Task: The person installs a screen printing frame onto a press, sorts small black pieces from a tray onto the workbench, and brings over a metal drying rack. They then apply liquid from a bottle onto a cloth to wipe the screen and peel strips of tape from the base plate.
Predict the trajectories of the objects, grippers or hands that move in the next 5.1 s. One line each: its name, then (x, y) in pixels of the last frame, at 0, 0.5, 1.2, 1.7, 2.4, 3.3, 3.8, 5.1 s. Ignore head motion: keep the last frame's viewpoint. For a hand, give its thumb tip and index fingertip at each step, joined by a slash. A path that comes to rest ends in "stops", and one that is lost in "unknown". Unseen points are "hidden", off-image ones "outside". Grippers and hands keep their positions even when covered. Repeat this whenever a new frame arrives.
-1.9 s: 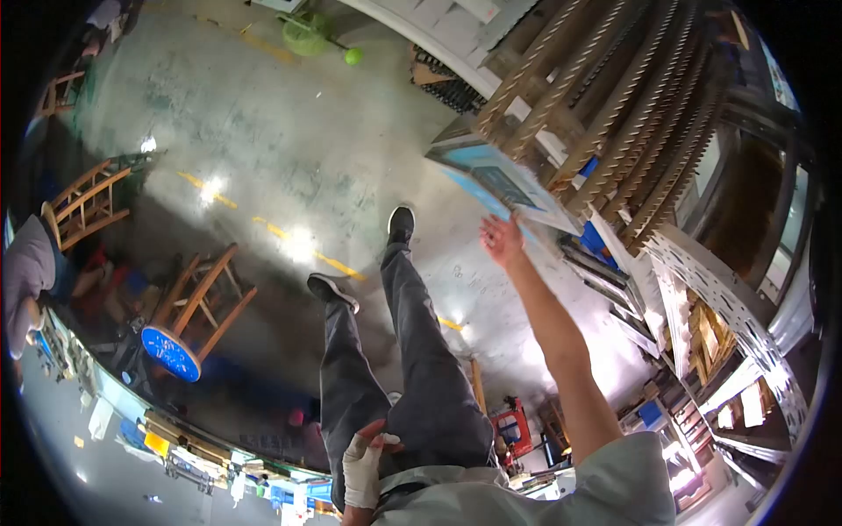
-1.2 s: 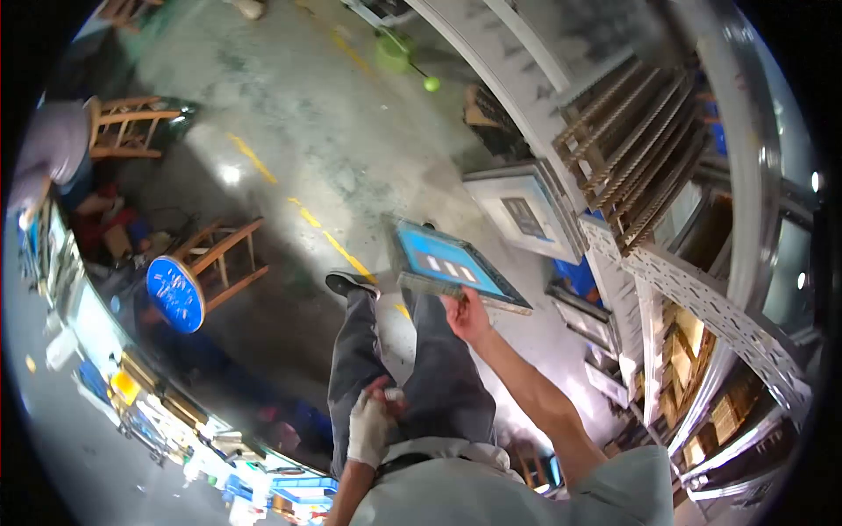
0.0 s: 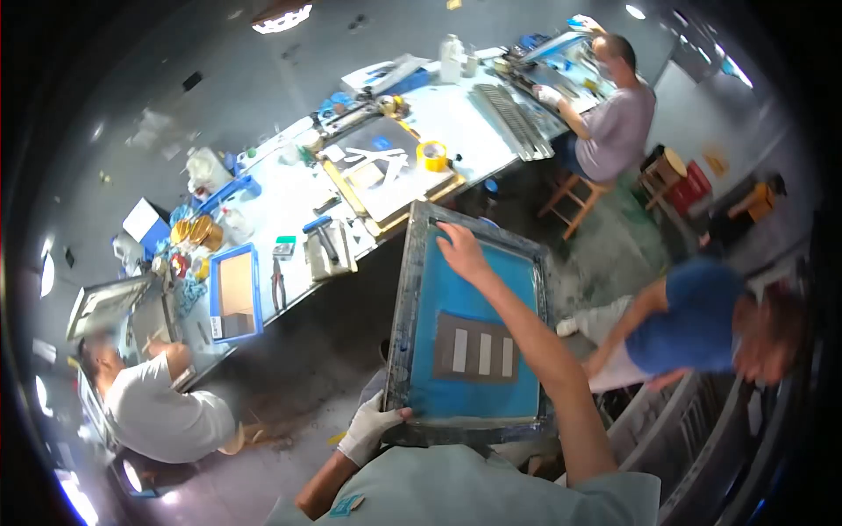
blue mesh screen printing frame: (474, 322) (364, 204) (364, 126) (356, 125) (329, 139) (353, 128) (351, 126) (335, 118)
left hand: (411, 409)/(408, 392) (311, 282)/(320, 276) (333, 154)/(342, 152) (337, 151)/(347, 152) (319, 152)/(333, 158) (355, 154)/(358, 157) (351, 152)/(355, 154) (321, 142)/(331, 147)
right hand: (438, 241)/(440, 225) (481, 193)/(490, 180) (437, 94)/(436, 102) (398, 84)/(406, 89) (327, 99)/(338, 100) (310, 104)/(322, 110) (315, 101)/(326, 110) (338, 103)/(354, 103)

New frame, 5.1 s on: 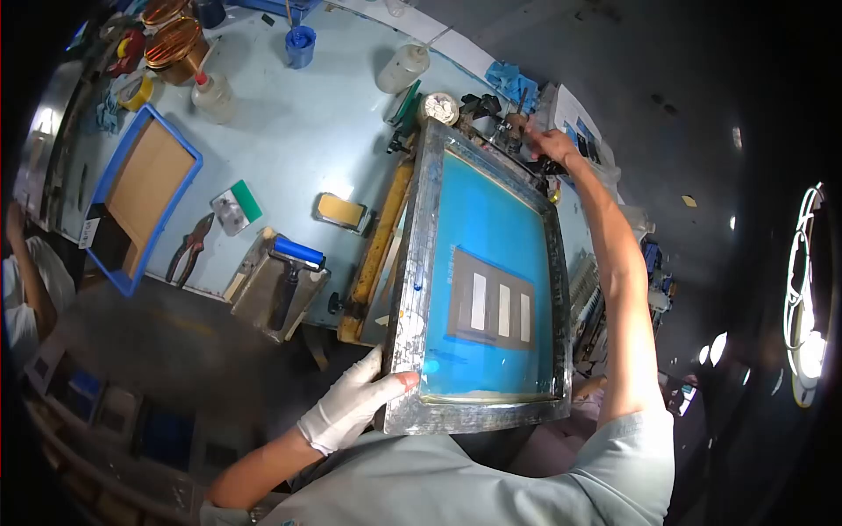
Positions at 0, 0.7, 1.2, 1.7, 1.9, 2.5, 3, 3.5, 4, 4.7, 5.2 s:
blue mesh screen printing frame: (489, 280) (493, 274) (511, 269) (538, 263) (513, 272) (459, 268) (452, 266) stops
small yellow-topped block: (341, 210) (341, 210) (341, 210) (341, 210) (341, 210) (341, 210) (341, 210) (341, 210) (341, 210) (341, 209) (326, 199)
left hand: (411, 376)/(416, 341) (421, 367)/(425, 337) (467, 365)/(469, 346) (525, 318)/(531, 329) (451, 342)/(470, 339) (342, 367)/(350, 358) (156, 316)/(171, 309) (116, 264)/(121, 263) (110, 268)/(116, 268) (117, 314)/(122, 314) (143, 326)/(148, 325)
right hand: (527, 127)/(535, 146) (529, 127)/(537, 137) (545, 116)/(543, 132) (647, 301)/(637, 265) (539, 446)/(540, 420) (359, 359)/(369, 348) (288, 344)/(291, 337) (137, 237)/(155, 238) (135, 244)/(150, 236) (340, 228)/(345, 196) (329, 216)/(325, 185)

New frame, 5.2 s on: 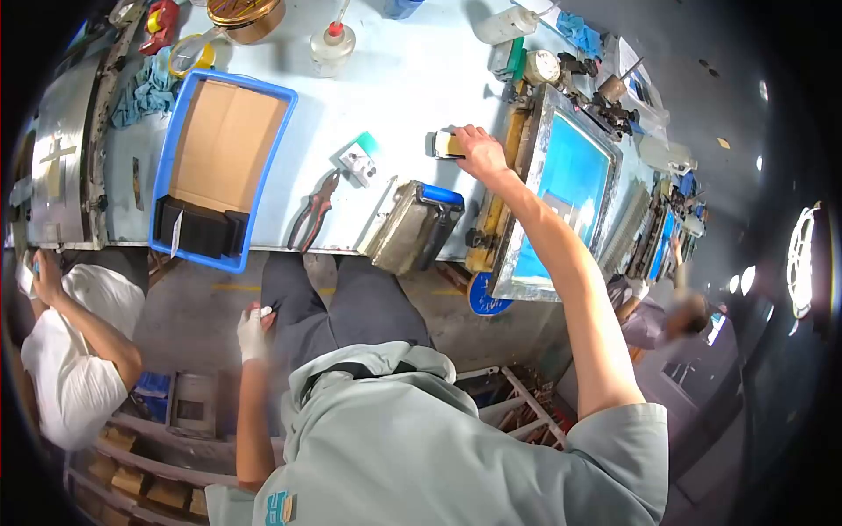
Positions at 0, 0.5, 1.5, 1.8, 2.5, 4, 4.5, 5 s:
small yellow-topped block: (454, 145) (456, 141) (460, 103) stops
left hand: (255, 304)/(258, 302) (266, 306)/(268, 303) (267, 311)/(268, 309) (268, 310)/(270, 307) (407, 254)/(400, 251) (299, 385)/(305, 390) (242, 344)/(246, 338) (230, 334)/(237, 328)
right hand: (462, 161)/(457, 133) (462, 154)/(464, 134) (462, 116)/(465, 94) (457, 138)/(468, 118) (424, 254)/(440, 256) outside (427, 283)/(423, 288) (417, 264)/(412, 258)

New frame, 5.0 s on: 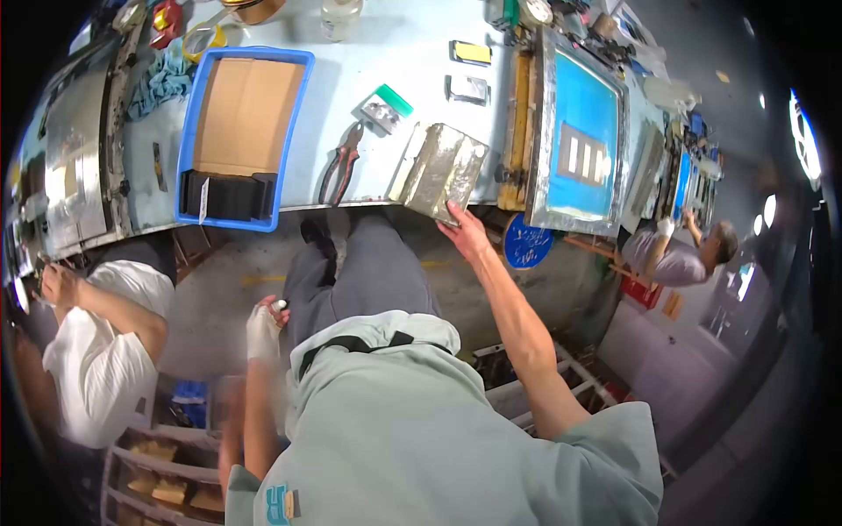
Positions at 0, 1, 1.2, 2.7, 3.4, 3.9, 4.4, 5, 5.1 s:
worn rectangular metal plate: (443, 174) (442, 271) (449, 227) (508, 130) hidden hidden hidden hidden hidden
clear squeeze bottle with red cap: (341, 16) (341, 16) (341, 16) (341, 16) (341, 16) (341, 16) (341, 16) outside outside
left hand: (265, 303)/(272, 296) (332, 299)/(333, 296) (395, 282)/(388, 289) (427, 192)/(419, 189) (451, 301)/(440, 295) (326, 310)/(331, 304) (205, 237)/(216, 232) (206, 218)/(215, 221) (203, 216)/(215, 217)
right hand: (451, 203)/(444, 200) (457, 289)/(445, 287) (464, 235)/(453, 240) (462, 162)/(458, 165) (439, 269)/(434, 268) (453, 283)/(450, 284) (329, 35)/(372, 6) outside outside

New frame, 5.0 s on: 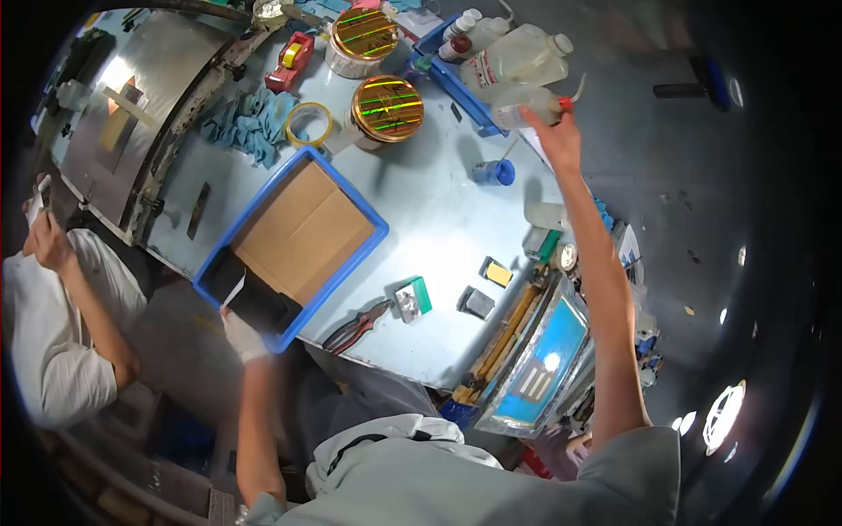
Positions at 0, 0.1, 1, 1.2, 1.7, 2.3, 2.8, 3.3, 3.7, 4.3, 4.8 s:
blue tray lined with cardboard: (292, 247) (292, 248) (285, 253) (285, 257) (285, 257) (270, 245) (265, 248) (263, 245) (265, 240) (263, 240) (284, 238)
clear squeeze bottle with red cap: (529, 108) (527, 105) (509, 107) stops
left hand: (224, 305)/(225, 302) (223, 303)/(228, 300) (225, 306)/(247, 311) (222, 325)/(245, 332) (217, 344)/(233, 349) (280, 337)/(282, 336) (222, 345)/(228, 338) (197, 295)/(196, 276) (208, 301)/(205, 282) (210, 300)/(205, 278) (229, 305)/(224, 276)
right hand: (525, 110)/(556, 98) (521, 102)/(546, 101) (293, 314)/(301, 306) (296, 312)/(301, 303) (285, 312)/(296, 311) (252, 301)/(271, 288) (265, 329)/(271, 281) (245, 301)/(278, 272) (239, 291)/(282, 270) (252, 303)/(279, 274) (275, 305)/(289, 279)

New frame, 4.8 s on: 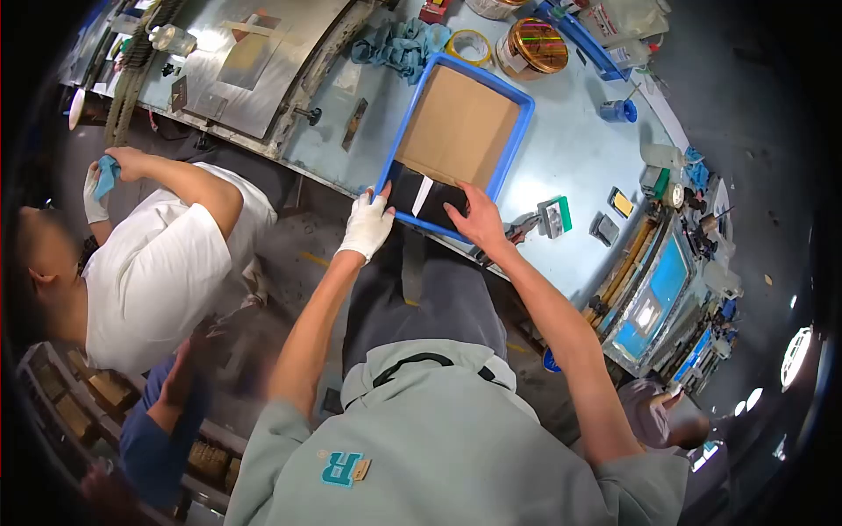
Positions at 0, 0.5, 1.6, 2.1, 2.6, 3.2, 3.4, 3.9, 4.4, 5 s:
blue tray lined with cardboard: (455, 147) (468, 152) (472, 156) (475, 157) (469, 165) (472, 158) (469, 163) stops
left hand: (392, 211)/(387, 183) (402, 214)/(405, 185) (409, 214)/(395, 182) (400, 224)/(389, 202) (393, 224)/(390, 206) (398, 214)/(396, 195) (393, 219)/(390, 201) (392, 215)/(388, 199) (402, 217)/(392, 201) (375, 182)/(384, 196)
right hand: (449, 206)/(460, 183) (464, 206)/(475, 185) (450, 223)/(478, 190) (472, 231)/(500, 198) (492, 248)/(492, 241) (491, 241)/(490, 231) (489, 246)/(488, 238) (484, 248)/(481, 240) (495, 244)/(519, 224) (456, 229)/(460, 183)

